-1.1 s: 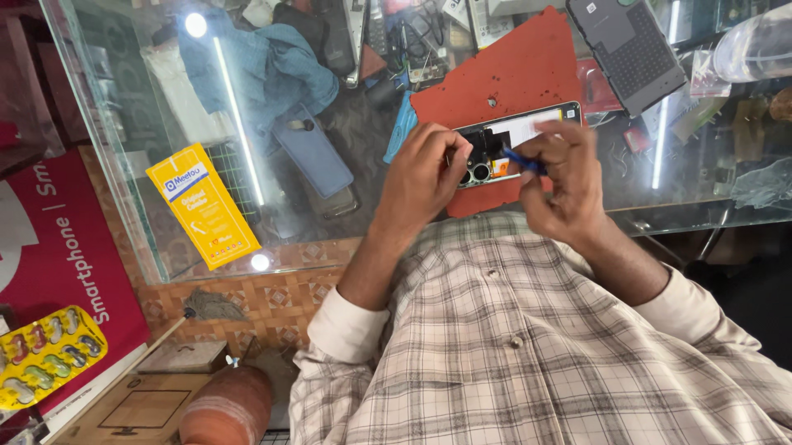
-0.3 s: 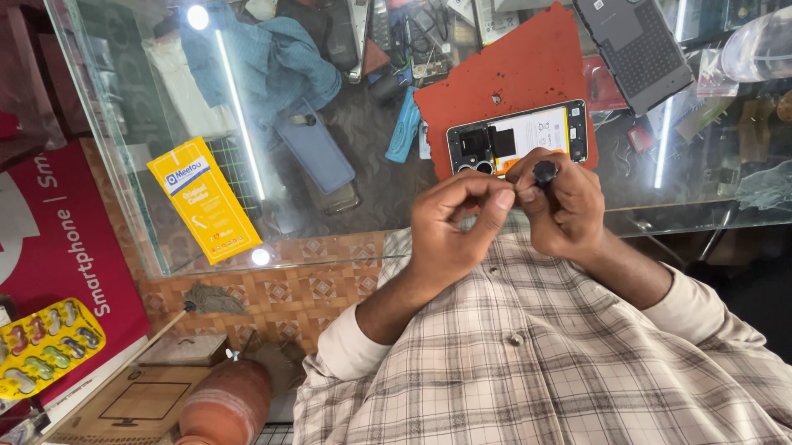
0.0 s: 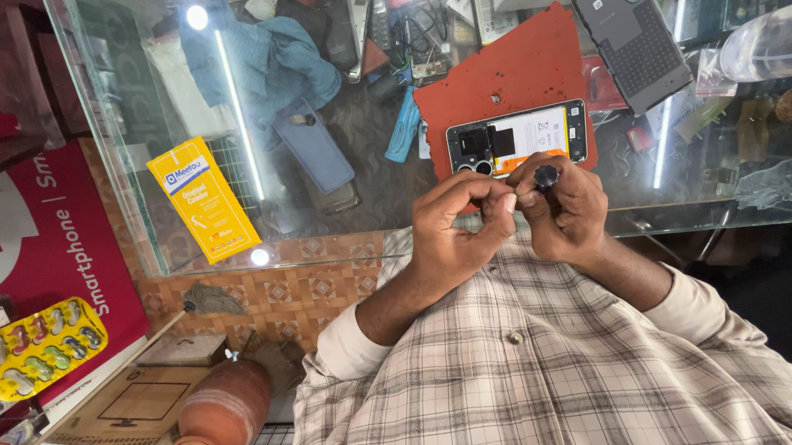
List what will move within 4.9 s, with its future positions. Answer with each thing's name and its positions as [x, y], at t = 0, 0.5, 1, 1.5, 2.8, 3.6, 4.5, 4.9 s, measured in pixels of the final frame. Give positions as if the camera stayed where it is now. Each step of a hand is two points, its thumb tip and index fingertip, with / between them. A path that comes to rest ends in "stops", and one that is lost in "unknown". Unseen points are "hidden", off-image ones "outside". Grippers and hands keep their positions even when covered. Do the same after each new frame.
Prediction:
blue precision screwdriver: [544, 180] [544, 172] [540, 175] [531, 179] [517, 196] [567, 177] [572, 206] [562, 210]
left hand: [514, 205]/[509, 194] [514, 200]/[506, 193] [519, 204]/[510, 194] [514, 195]/[505, 187] [490, 231]/[487, 221] [488, 190]/[486, 177] [512, 210]/[495, 203] [507, 212]/[493, 203]
right hand: [516, 185]/[526, 185] [522, 187]/[524, 188] [526, 193]/[524, 191] [515, 193]/[523, 192] [501, 218]/[501, 212] [555, 179]/[629, 164] [559, 193]/[561, 196] [550, 199]/[560, 204]

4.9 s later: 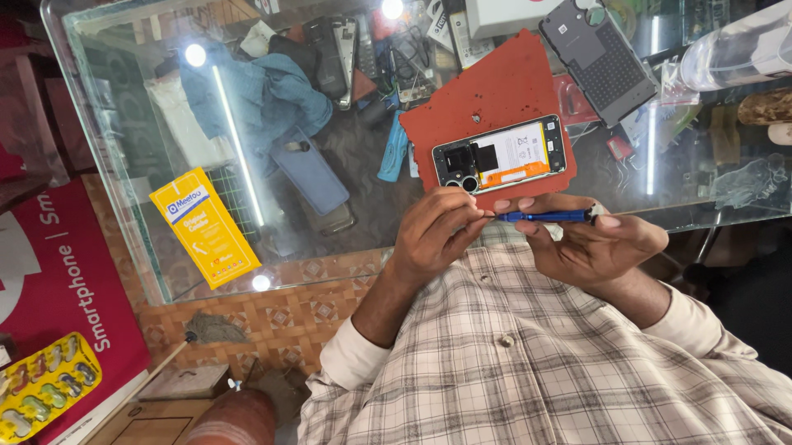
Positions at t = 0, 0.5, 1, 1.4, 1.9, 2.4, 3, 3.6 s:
blue precision screwdriver: [544, 216] [487, 186] [470, 170] [468, 166] [476, 169] [495, 149] [488, 175] [490, 175]
left hand: [492, 221]/[478, 213] [465, 193]/[453, 183] [435, 190]/[449, 171] [433, 191]/[447, 172] [453, 209]/[445, 188] [458, 209]/[456, 197] [451, 205]/[441, 198] [460, 207]/[449, 195]
right hand: [532, 206]/[541, 210] [482, 191]/[498, 182] [471, 173]/[483, 169] [465, 177]/[477, 167] [470, 174]/[490, 161] [492, 162]/[528, 130] [486, 187]/[515, 162] [490, 184]/[521, 158]

